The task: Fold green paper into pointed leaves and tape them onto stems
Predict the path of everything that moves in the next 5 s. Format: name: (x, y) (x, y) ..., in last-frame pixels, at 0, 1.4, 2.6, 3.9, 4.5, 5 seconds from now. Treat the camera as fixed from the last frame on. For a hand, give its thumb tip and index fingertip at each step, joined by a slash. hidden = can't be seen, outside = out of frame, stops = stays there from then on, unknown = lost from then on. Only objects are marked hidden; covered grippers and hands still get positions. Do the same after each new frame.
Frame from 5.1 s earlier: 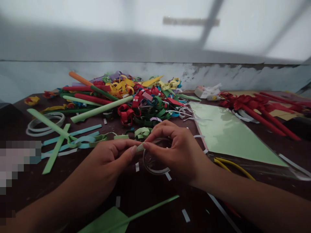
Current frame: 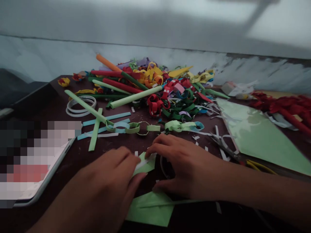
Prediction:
folded green paper leaf: (145, 163) (154, 144) (125, 145) (167, 97) (174, 106) (147, 101)
thin white tape roll: (166, 166) (181, 135) hidden (180, 144) (182, 143) (175, 147)
right hand: (156, 188)/(147, 160) (166, 133)/(168, 137) unknown

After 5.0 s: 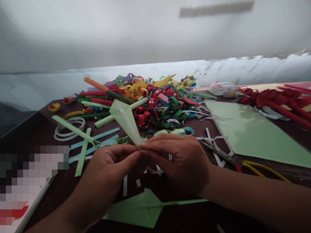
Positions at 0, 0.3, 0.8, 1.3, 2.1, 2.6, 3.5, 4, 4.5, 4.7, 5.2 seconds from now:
folded green paper leaf: (126, 121) (120, 133) (119, 141) (122, 138) (120, 134) (123, 134) (123, 135) (123, 136) (137, 126) (141, 125) (149, 127)
thin white tape roll: (156, 164) (157, 164) (156, 157) (159, 159) (159, 156) (158, 156) (159, 158) (158, 157) (160, 159) stops
left hand: (150, 156)/(152, 151) (145, 153)/(151, 156) (149, 158)/(153, 159) (148, 154)/(153, 160) (147, 159)/(151, 174) (147, 161)/(151, 174) (147, 161)/(149, 178) (148, 162)/(147, 182) (147, 159)/(153, 163) (148, 158)/(153, 162) (143, 153)/(143, 164)
right hand: (144, 152)/(137, 150) (145, 151)/(136, 152) (145, 154)/(138, 159) (148, 154)/(139, 158) (147, 156)/(140, 156) (148, 157)/(141, 160) (149, 157)/(146, 168) (149, 158)/(148, 170) (152, 153)/(149, 155) (151, 152)/(149, 154) (148, 150)/(147, 155)

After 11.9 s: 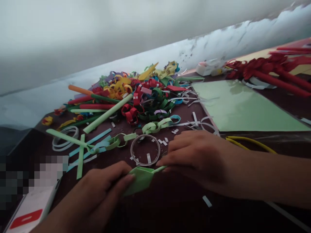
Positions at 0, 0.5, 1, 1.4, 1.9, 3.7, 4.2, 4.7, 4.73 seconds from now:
folded green paper leaf: (138, 180) (148, 132) (146, 122) (157, 118) (162, 143) (152, 173) hidden (232, 167) (225, 167)
green paper leaf with stem: (142, 178) (150, 130) (148, 120) (159, 115) (159, 138) (155, 170) hidden (229, 168) (222, 169)
left hand: (137, 177)/(134, 193) (143, 143)/(136, 155) (128, 132)/(128, 136) (152, 144)/(148, 150) (168, 136)/(167, 132) (147, 212)/(143, 226) unknown
right hand: (167, 165)/(161, 174) (161, 124)/(164, 131) (166, 110)/(160, 115) (160, 110)/(158, 99) (154, 128)/(152, 121) (184, 190)/(169, 164) unknown

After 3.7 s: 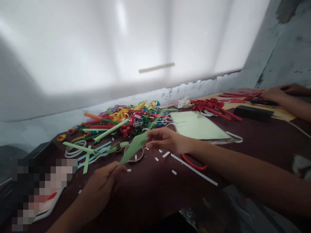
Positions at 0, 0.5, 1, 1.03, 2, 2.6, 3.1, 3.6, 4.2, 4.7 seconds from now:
folded green paper leaf: (134, 148) (165, 184) (169, 147) (167, 148) (88, 141) (97, 137) (97, 146) (113, 135) (100, 154) (116, 141)
green paper leaf with stem: (136, 146) (163, 184) (168, 148) (166, 148) (90, 144) (99, 141) (100, 150) (116, 142) (105, 159) (118, 147)
thin white tape roll: (135, 154) (135, 154) (135, 154) (135, 154) (131, 156) (133, 166) (139, 173) (146, 174) (144, 177) (146, 184)
left hand: (131, 167)/(129, 181) (134, 180)/(130, 175) (140, 166)/(136, 168) (142, 167)/(138, 168) (114, 164)/(117, 162) (118, 168)/(119, 163) (132, 187)/(124, 171) (131, 174)/(129, 172) (133, 178)/(132, 177) (135, 188)/(128, 173)
right hand: (142, 145)/(142, 146) (164, 199)/(170, 194) (175, 147)/(179, 148) (174, 147)/(178, 147) (127, 169)/(126, 161) (117, 164)/(116, 162) (123, 182)/(121, 148) (131, 178)/(131, 153) (132, 185)/(132, 159) (129, 195)/(130, 151)

